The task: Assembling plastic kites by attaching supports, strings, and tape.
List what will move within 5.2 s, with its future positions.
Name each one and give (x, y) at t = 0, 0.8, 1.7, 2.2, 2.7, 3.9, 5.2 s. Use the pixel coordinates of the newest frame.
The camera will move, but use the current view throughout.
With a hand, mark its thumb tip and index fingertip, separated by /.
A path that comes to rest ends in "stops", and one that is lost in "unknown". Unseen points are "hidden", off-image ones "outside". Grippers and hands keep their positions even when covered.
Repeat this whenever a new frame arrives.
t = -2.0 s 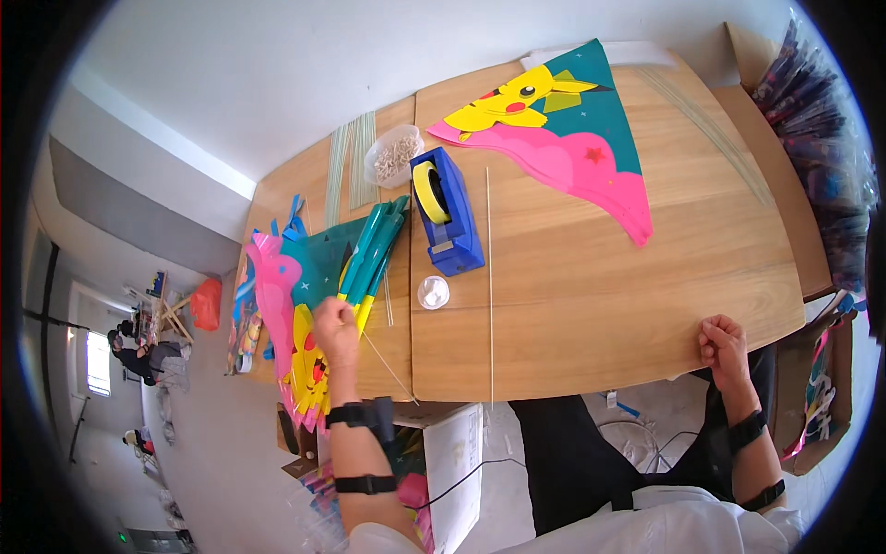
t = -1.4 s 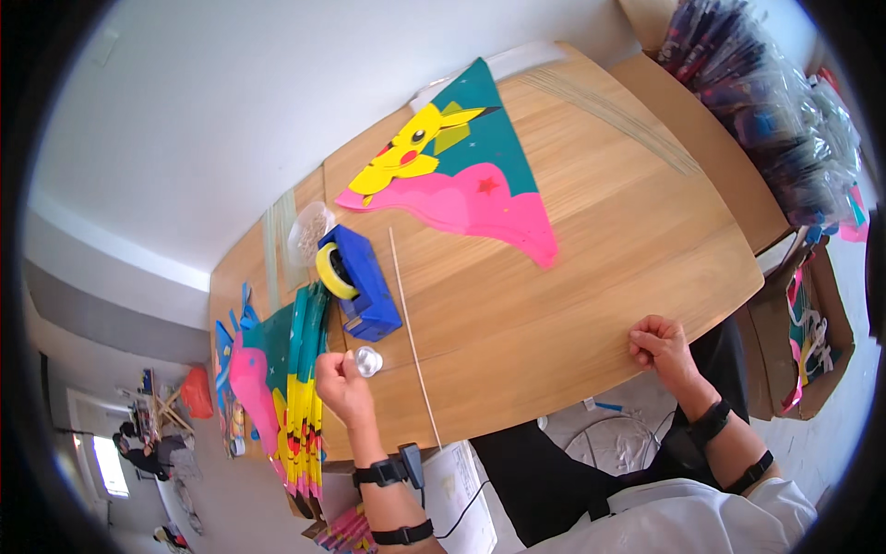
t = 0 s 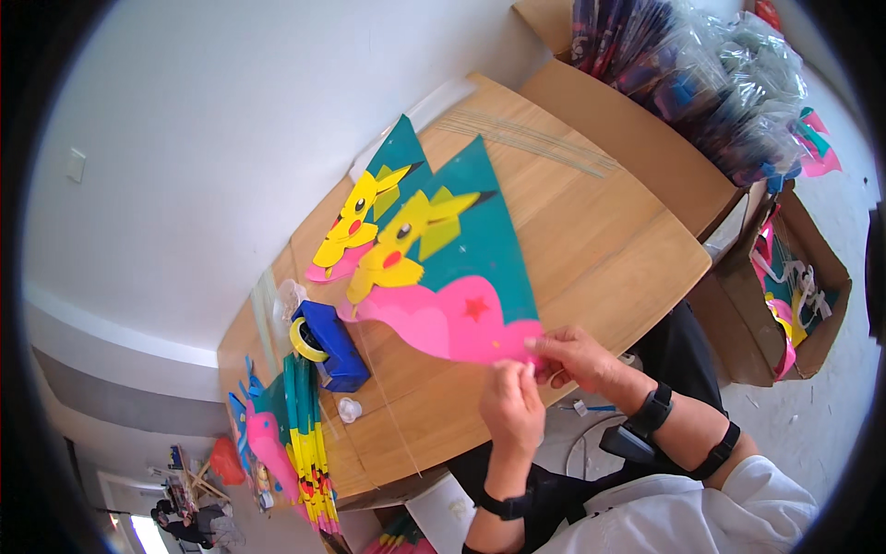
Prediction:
Pikachu plastic kite sheet: (443, 270) (520, 298) (536, 329) (529, 319) (524, 324) (504, 320) (525, 295)
left hand: (527, 364)/(522, 370) (571, 413)/(554, 418) (487, 294)/(472, 290) (547, 359)/(542, 339) (442, 252)/(434, 243) (444, 383)/(409, 360) (571, 337)/(550, 292)
right hand: (531, 341)/(530, 359) (587, 408)/(585, 414) (601, 416)/(600, 408) (593, 377)/(595, 371) (609, 421)/(612, 418) (575, 361)/(587, 298) unknown

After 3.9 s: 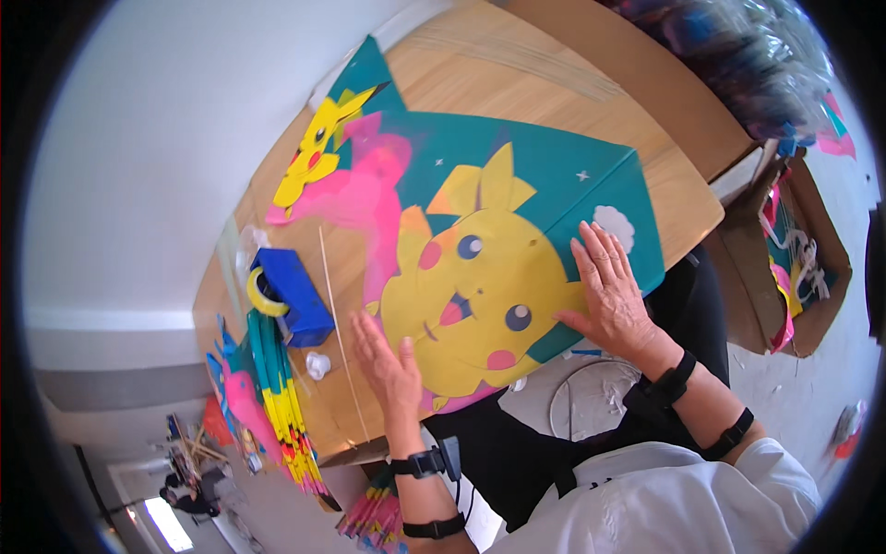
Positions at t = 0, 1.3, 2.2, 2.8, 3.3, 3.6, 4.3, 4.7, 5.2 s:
Pikachu plastic kite sheet: (478, 263) (510, 229) (499, 233) (494, 236) stops
thin kite spine stick: hidden hidden hidden (521, 57) (508, 165) (557, 242) (548, 232) (552, 230) (546, 235)
left hand: (412, 337)/(370, 312) (557, 286)/(533, 231) (494, 297)/(470, 256) (495, 288)/(472, 248) (544, 285)/(541, 280) (473, 335)/(473, 329) (457, 318)/(460, 306) (461, 314)/(463, 305) (490, 284)/(488, 277)

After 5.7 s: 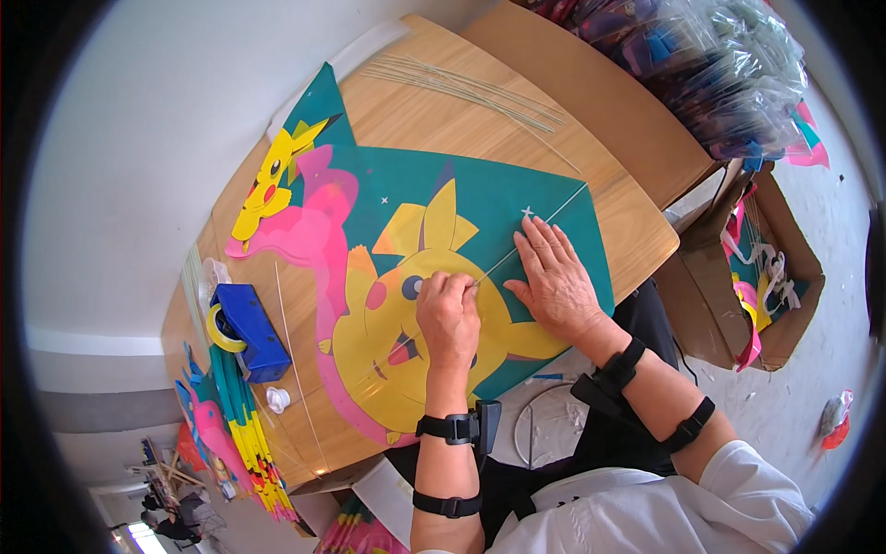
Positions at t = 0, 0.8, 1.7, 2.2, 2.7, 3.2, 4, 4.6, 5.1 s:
thin kite spine stick: (491, 271) (488, 273) (478, 285) stops
long thin support stick: (293, 368) (293, 368) (293, 368) (293, 368) (313, 376) (365, 444) (350, 465) (353, 473) (355, 456)
left hand: (471, 289)/(469, 284) (468, 289)/(467, 285) (465, 331)/(428, 306) (469, 335)/(423, 312) (333, 419)/(331, 423) (343, 454)/(340, 446) (244, 358)/(244, 361) (443, 547)/(444, 549) (444, 550)/(443, 550)
right hand: (512, 282)/(524, 235) (510, 287)/(521, 237) (518, 281)/(524, 231) (519, 275)/(521, 228) (418, 384)/(418, 375) (382, 452)/(392, 460) (379, 479)/(389, 485) (372, 479)/(380, 483) (373, 462)/(379, 469)

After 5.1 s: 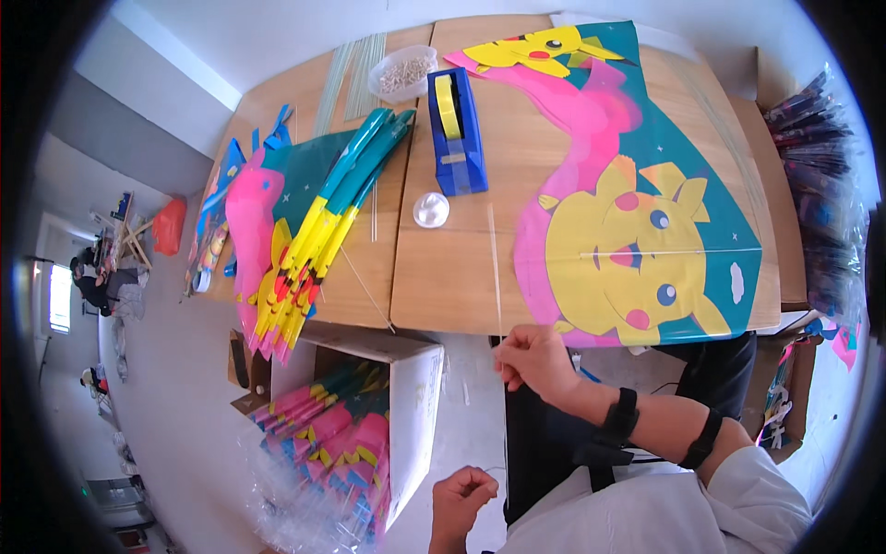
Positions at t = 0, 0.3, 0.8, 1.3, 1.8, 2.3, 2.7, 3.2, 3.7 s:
long thin support stick: (500, 325) (499, 235) (488, 212) stops
piece of clear tape: hidden hidden (454, 175) (459, 172) (474, 194) (741, 251) (774, 261) (755, 251) (753, 250)
left hand: (492, 484)/(492, 484) (491, 486)/(489, 489) (486, 485)/(484, 489) (477, 482)/(477, 486) (452, 483)/(452, 488) (467, 420)/(470, 416) (539, 319)/(541, 315) (543, 276)/(542, 273) (527, 257)/(529, 254)
right hand: (500, 343)/(505, 356) (502, 213)/(505, 225) (463, 169)/(466, 174) (465, 174)/(473, 189) (485, 188)/(493, 192) (740, 256)/(747, 261) (773, 265)/(776, 272) (758, 254)/(760, 260) (756, 253)/(759, 256)

